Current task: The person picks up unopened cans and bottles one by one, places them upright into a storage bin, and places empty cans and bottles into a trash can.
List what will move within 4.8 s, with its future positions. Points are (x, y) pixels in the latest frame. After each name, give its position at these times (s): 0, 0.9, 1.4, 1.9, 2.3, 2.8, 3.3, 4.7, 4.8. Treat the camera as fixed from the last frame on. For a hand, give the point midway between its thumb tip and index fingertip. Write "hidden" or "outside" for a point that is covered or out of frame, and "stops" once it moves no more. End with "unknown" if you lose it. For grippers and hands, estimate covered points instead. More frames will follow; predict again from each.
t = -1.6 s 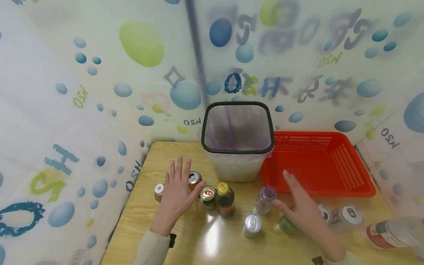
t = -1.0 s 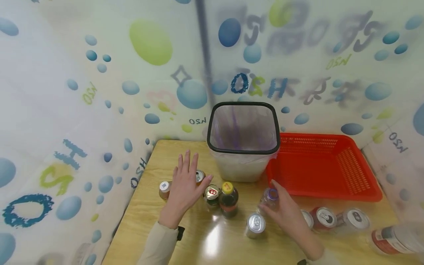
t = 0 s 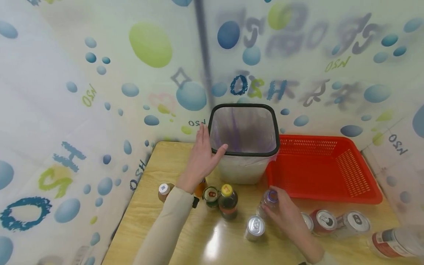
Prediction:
clear plastic bottle with purple cap: (267, 203) (295, 188) (311, 157) (260, 126) (249, 137) (236, 148) hidden hidden hidden
right hand: (264, 197) (298, 183) (322, 147) (259, 118) (249, 131) (244, 133) (291, 136) (318, 201) (314, 203)

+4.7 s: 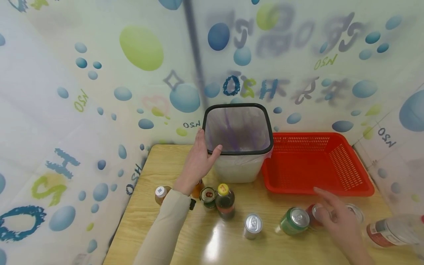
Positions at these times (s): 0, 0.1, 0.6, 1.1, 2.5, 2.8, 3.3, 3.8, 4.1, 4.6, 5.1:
red soda can: (315, 216) (315, 216) (315, 216) (315, 216) (313, 214) (319, 208) (326, 182) (281, 137) (251, 131) (243, 141) hidden
right hand: (312, 196) (309, 198) (304, 203) (305, 205) (310, 204) (318, 197) (337, 162) (290, 118) (249, 115) (235, 130) (236, 131)

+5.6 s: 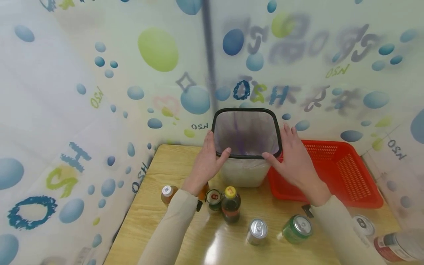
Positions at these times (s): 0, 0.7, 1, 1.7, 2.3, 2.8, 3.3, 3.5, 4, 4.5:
orange soda can: (203, 192) (203, 192) (203, 192) (203, 192) (201, 186) (201, 184) (199, 178) (197, 176) (193, 166) (207, 145)
left hand: (217, 140) (216, 138) (203, 143) (194, 168) (197, 175) (201, 177) (199, 171) (198, 168) (195, 159) (210, 139)

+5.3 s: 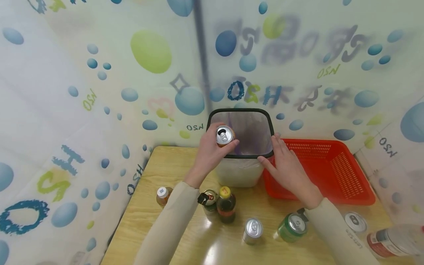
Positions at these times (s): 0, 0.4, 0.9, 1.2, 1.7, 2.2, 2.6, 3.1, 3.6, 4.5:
orange soda can: (225, 138) (229, 138) (230, 140) (231, 143) (235, 150) stops
white trash can with black rim: (240, 149) (240, 149) (240, 149) (240, 149) (240, 149) (237, 148) (235, 148) (233, 148) (228, 147) (228, 147)
left hand: (228, 133) (232, 135) (232, 136) (232, 134) (226, 137) (206, 144) (194, 147) (198, 144) (191, 149) (191, 162)

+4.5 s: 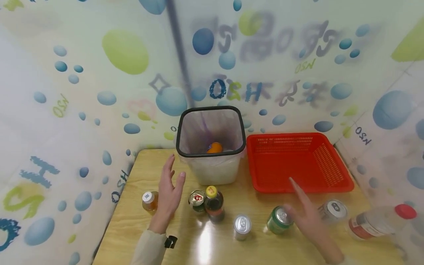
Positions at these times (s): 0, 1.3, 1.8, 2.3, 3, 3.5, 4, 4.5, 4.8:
green soda can: (280, 219) (277, 219) (284, 204) (284, 178) (270, 145) (263, 146) (261, 149) (259, 151) (259, 152)
left hand: (175, 164) (175, 171) (177, 174) (178, 176) (180, 181) (182, 183) stops
right hand: (285, 191) (269, 214) (277, 198) (280, 169) (267, 135) (260, 138) (257, 142) stops

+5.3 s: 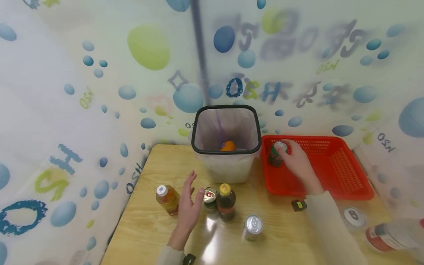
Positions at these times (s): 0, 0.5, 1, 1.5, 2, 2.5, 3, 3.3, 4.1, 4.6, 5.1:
red plastic basket: (315, 167) (315, 167) (315, 167) (308, 166) (303, 165) (308, 165) stops
clear can with silver lid: (350, 219) (350, 219) (350, 219) (350, 219) (350, 219) (350, 219) (350, 219) (350, 219) (351, 218) (350, 218) (354, 200)
left hand: (196, 181) (196, 180) (197, 181) (197, 181) (198, 181) (266, 186) (277, 184) (273, 184) (267, 186) stops
right hand: (276, 144) (294, 169) (339, 158) unknown

